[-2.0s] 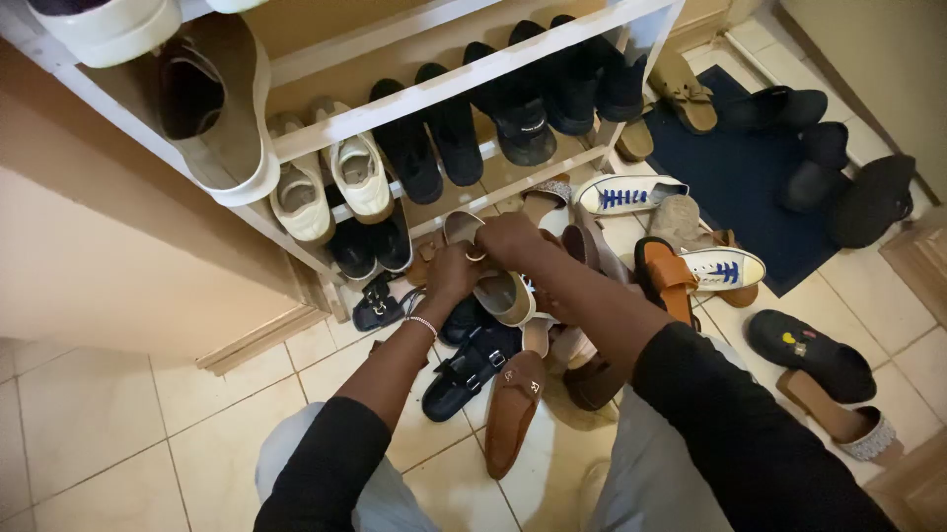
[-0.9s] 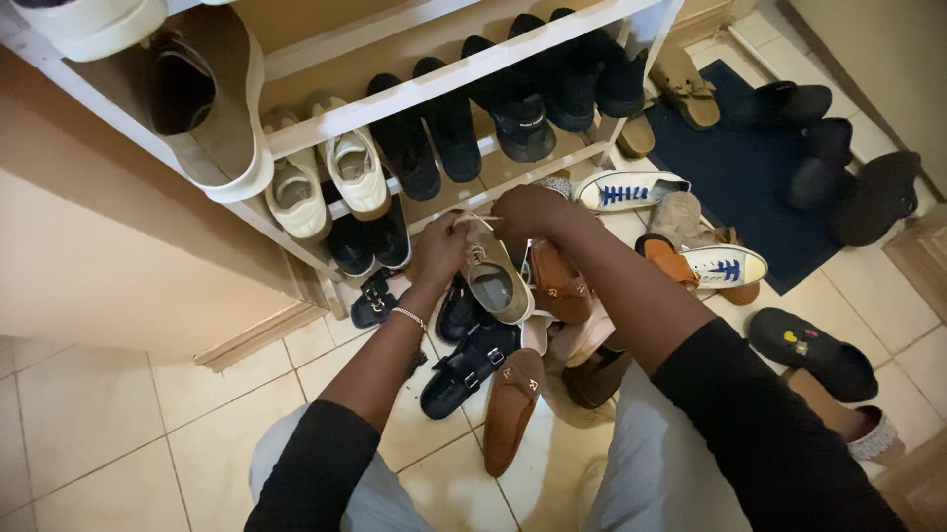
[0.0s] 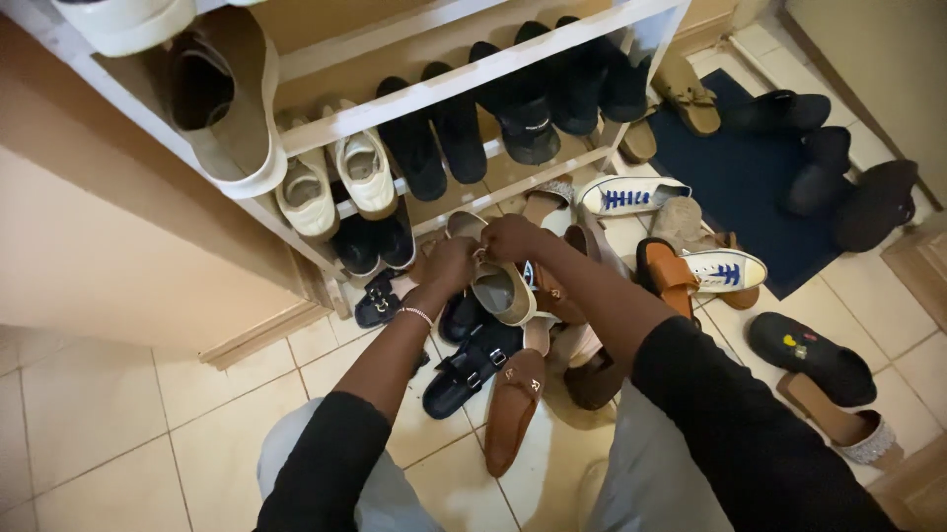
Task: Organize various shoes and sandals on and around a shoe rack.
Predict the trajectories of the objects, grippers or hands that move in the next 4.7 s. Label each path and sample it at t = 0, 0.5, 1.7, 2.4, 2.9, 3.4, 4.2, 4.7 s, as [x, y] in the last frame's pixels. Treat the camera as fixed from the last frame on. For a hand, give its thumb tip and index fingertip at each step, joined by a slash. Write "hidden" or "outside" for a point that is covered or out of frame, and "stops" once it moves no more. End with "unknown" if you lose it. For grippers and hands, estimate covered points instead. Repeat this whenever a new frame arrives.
tan lace-up sneaker with white sole: [493, 275] [495, 273] [500, 278] [489, 285] [490, 281] [493, 291] [483, 291] [486, 295]
left hand: [475, 256]/[480, 249] [474, 249]/[476, 242] [475, 244]/[479, 249] [463, 251]/[473, 244] [466, 246]/[470, 226] [476, 278]/[472, 237] [467, 280]/[458, 270] [484, 254]/[472, 242]
right hand: [485, 257]/[488, 246] [482, 242]/[490, 233] [481, 258]/[488, 245] [480, 273]/[472, 242] [476, 263]/[475, 248] [472, 245]/[472, 242] [503, 235]/[513, 225] [449, 225]/[467, 217]

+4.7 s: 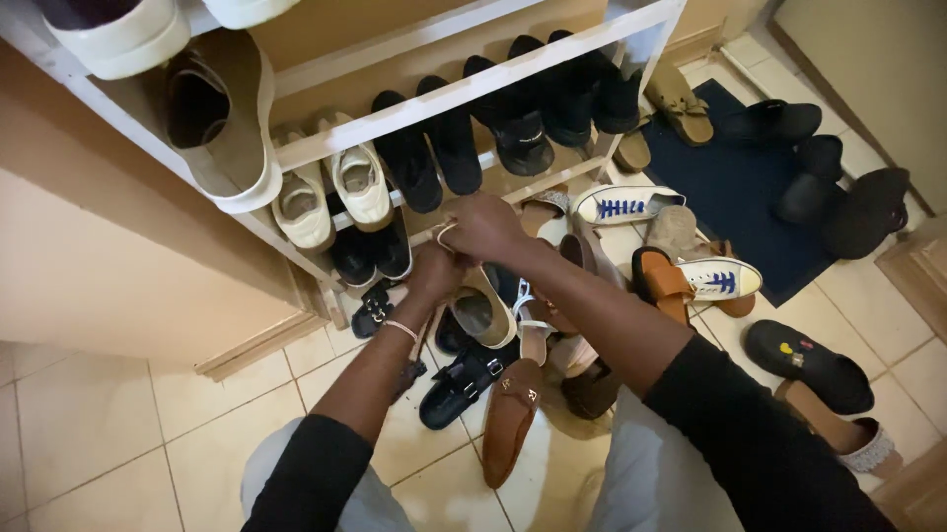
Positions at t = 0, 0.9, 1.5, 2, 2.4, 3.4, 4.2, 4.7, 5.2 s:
left hand: [475, 262]/[462, 250] [462, 253]/[468, 249] [468, 289]/[460, 271] [443, 258]/[445, 266] [437, 263]/[419, 229] [447, 275]/[437, 262] [449, 306]/[437, 273] [453, 306]/[447, 289] [442, 306]/[443, 282]
right hand: [439, 233]/[457, 225] [469, 273]/[464, 252] [464, 264]/[459, 251] [472, 236]/[468, 217] [469, 300]/[471, 274] [475, 287]/[468, 259] [472, 282]/[475, 278] [465, 299]/[470, 287] [464, 305]/[471, 295]

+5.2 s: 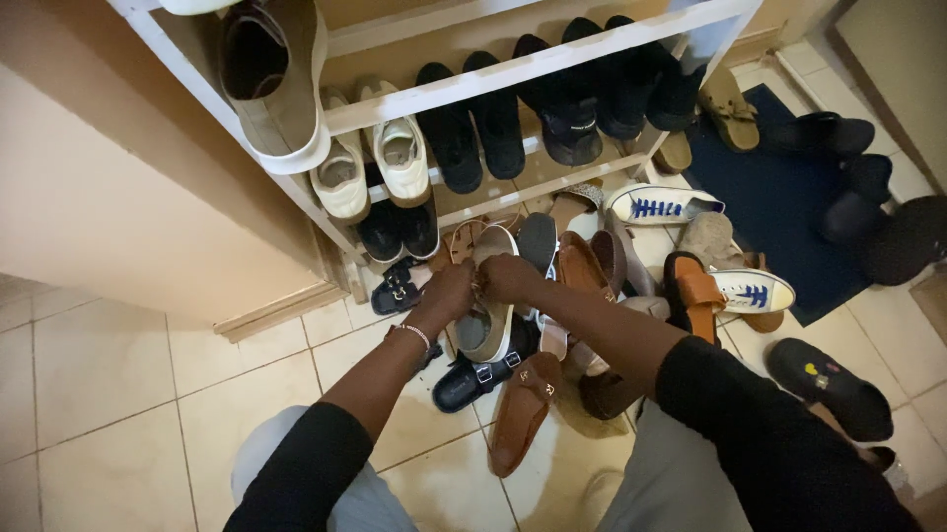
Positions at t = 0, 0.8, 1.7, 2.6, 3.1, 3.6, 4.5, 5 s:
left hand: [463, 292]/[465, 269] [478, 291]/[469, 272] [486, 302]/[496, 279] [469, 225]/[456, 193] [469, 289]/[466, 265] [477, 306]/[466, 271] [494, 239]/[498, 229] [470, 240]/[468, 231]
right hand: [484, 294]/[491, 285] [473, 278]/[482, 282] [449, 220]/[459, 233] [482, 268]/[488, 260] [476, 282]/[486, 271] [469, 270]/[475, 255] [458, 189]/[438, 187] [491, 252]/[493, 244]

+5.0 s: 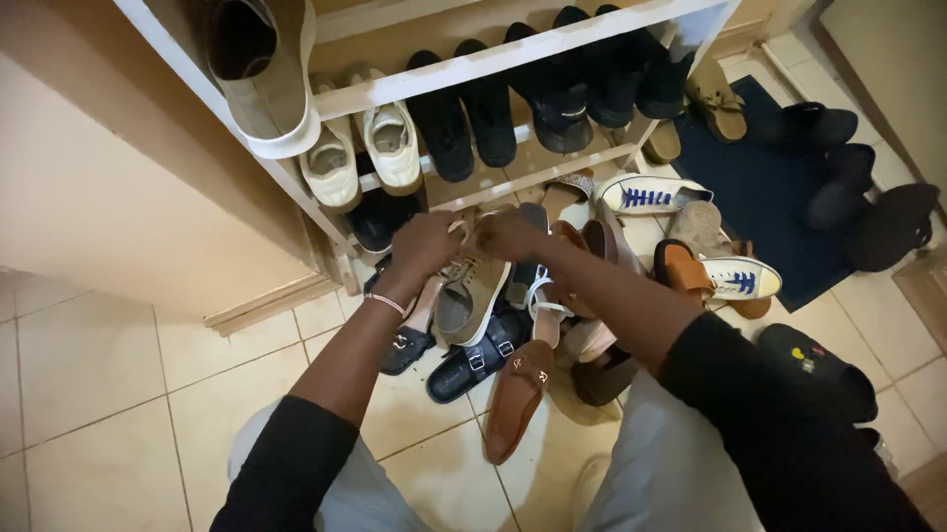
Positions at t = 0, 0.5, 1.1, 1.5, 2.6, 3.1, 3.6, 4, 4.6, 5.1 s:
left hand: [460, 231]/[458, 222] [471, 303]/[456, 273] [465, 290]/[452, 276] [477, 307]/[461, 274] [483, 278]/[461, 243] [450, 253]/[448, 231] [454, 290]/[440, 271] [460, 290]/[444, 268] [463, 291]/[444, 259] [457, 290]/[441, 259]
right hand: [481, 244]/[483, 236] [474, 270]/[480, 264] [461, 271]/[468, 262] [467, 273]/[485, 270] [418, 219]/[425, 239] [470, 225]/[481, 218] [468, 252]/[471, 245] [468, 255]/[473, 249] [485, 248]/[483, 242] [480, 266]/[482, 259]

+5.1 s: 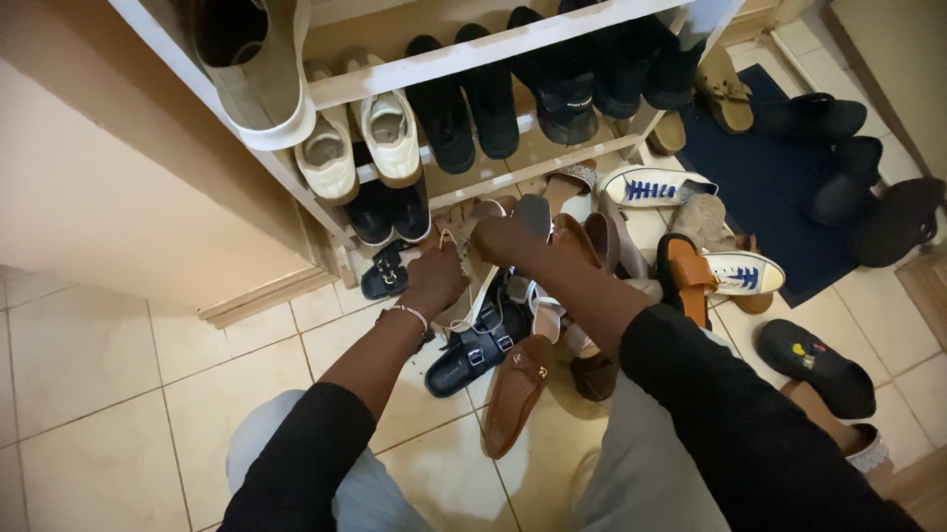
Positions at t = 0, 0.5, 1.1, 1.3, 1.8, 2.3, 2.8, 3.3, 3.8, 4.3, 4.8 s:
tan lace-up sneaker with white sole: [471, 270] [470, 274] [472, 272] [471, 271] [473, 271] [474, 272] [471, 281] [469, 280] [465, 284] [462, 287] [464, 293]
left hand: [464, 280]/[448, 249] [472, 276]/[455, 253] [467, 278]/[457, 243] [460, 256]/[462, 240] [461, 253]/[462, 240] [463, 262]/[458, 256] [456, 240]/[448, 224] [454, 269]/[446, 241] [451, 238]/[461, 236] [453, 262]/[452, 251] [453, 251]/[449, 249]
right hand: [486, 255]/[488, 249] [460, 247]/[473, 241] [482, 265]/[484, 259] [479, 264]/[481, 260] [464, 239]/[480, 246] [451, 231]/[454, 244] [456, 229]/[443, 252] [460, 263]/[441, 262] [451, 238]/[412, 240] [437, 281]/[396, 270] [453, 264]/[427, 269]

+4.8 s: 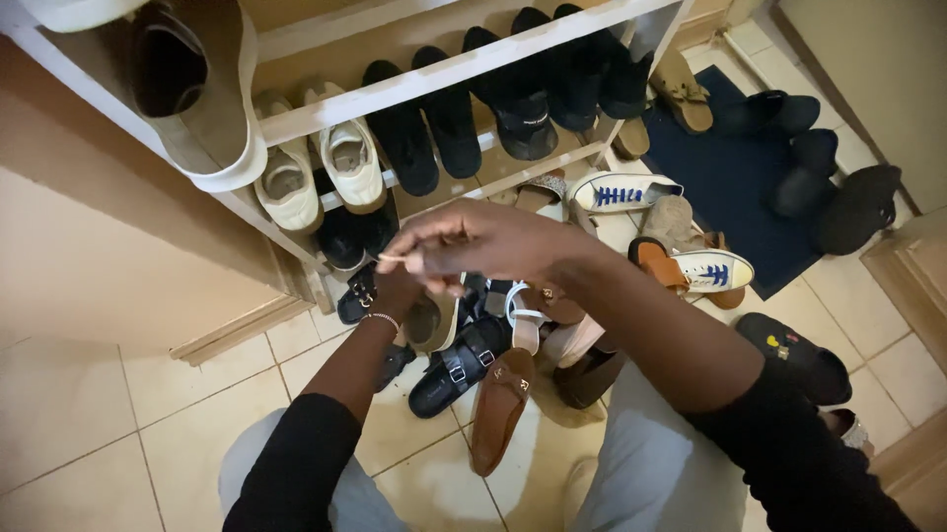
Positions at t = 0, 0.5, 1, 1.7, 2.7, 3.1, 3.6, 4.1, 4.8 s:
tan lace-up sneaker with white sole: [434, 297] [426, 289] [423, 284] [423, 284] [423, 284] [423, 284] [423, 284] [429, 292] [434, 277]
left hand: [426, 259]/[423, 258] [413, 257]/[422, 241] [379, 194]/[386, 201] [336, 174]/[333, 193] [465, 296]/[466, 297] [427, 244]/[436, 229] [376, 174]/[391, 173] [394, 214]/[389, 219] [424, 262]/[423, 253]
right hand: [409, 265]/[386, 273] [429, 217]/[462, 236] [517, 220]/[525, 226] [627, 152]/[637, 156] [543, 122]/[533, 137] [529, 125]/[513, 143] [398, 229]/[396, 227] [420, 251]/[418, 239] [440, 280]/[447, 270]

